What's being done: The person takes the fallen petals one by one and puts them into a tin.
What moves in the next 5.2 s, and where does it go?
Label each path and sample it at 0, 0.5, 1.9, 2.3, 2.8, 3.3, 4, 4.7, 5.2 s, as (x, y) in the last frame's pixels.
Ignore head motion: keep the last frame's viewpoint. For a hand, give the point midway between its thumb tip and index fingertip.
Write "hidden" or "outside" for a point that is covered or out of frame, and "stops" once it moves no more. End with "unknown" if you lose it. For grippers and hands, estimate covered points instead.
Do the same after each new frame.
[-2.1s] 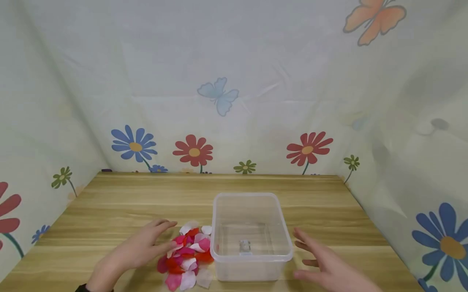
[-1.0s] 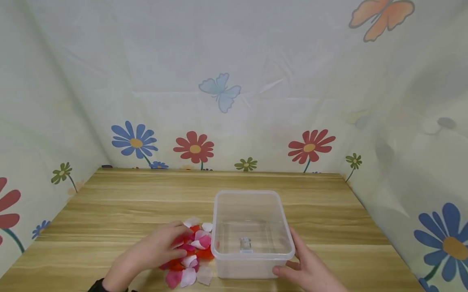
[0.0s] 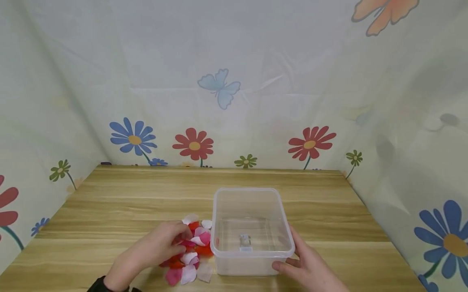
red petal: hidden hidden hidden (179, 240) (186, 231) (195, 217) (216, 222) (225, 226) hidden
left hand: (195, 242) (190, 244) (184, 245) (188, 237) (195, 227) (202, 215) (220, 220) (231, 222) (231, 221)

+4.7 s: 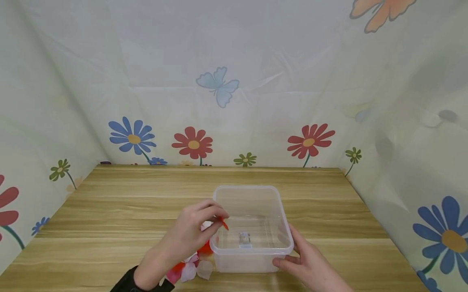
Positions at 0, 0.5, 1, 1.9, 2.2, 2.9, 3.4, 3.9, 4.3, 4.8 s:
red petal: (178, 267) (178, 267) (178, 267) (178, 267) (178, 267) (178, 267) (179, 264) (177, 263) (176, 263) (178, 256)
left hand: (230, 220) (230, 219) (220, 211) (203, 228) (197, 244) (187, 264) (187, 263) (184, 262) (183, 258) (185, 250)

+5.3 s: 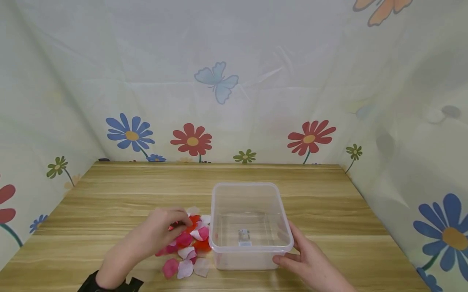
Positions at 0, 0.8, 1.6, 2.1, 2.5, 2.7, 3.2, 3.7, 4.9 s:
red petal: (192, 223) (209, 208) (223, 218) (234, 245) stops
left hand: (195, 228) (212, 210) (224, 217) (224, 211) (213, 207) (208, 207) (203, 215) (194, 232) (182, 262)

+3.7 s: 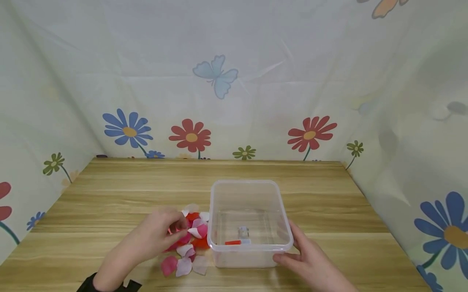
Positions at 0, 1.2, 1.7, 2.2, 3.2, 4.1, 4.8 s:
pink petal: (169, 265) (171, 265) (172, 266) (171, 260) (169, 249) (181, 230) (204, 208)
left hand: (192, 230) (180, 260) (179, 261) unknown

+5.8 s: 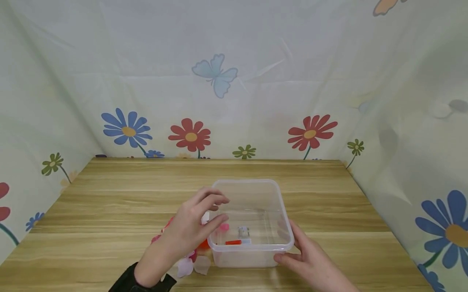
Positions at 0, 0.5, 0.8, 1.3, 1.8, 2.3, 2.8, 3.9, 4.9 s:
white petal: (185, 250) (185, 250) (185, 250) (185, 250) (185, 250) (188, 248) (187, 244) (197, 219) (212, 209)
left hand: (232, 210) (221, 204) (214, 203) (206, 210) (199, 230) (199, 247) (198, 245) (205, 219) (220, 209)

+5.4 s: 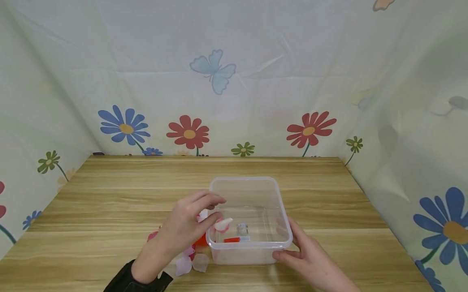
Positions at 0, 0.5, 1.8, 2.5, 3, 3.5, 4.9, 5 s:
white petal: (223, 223) (240, 235) stops
pale pink petal: (189, 251) (189, 251) (187, 247) (185, 244) (181, 233) (180, 229) (216, 213) (219, 214)
left hand: (228, 208) (209, 199) (196, 244) (194, 243) (191, 236) (190, 232) (225, 213) (226, 214)

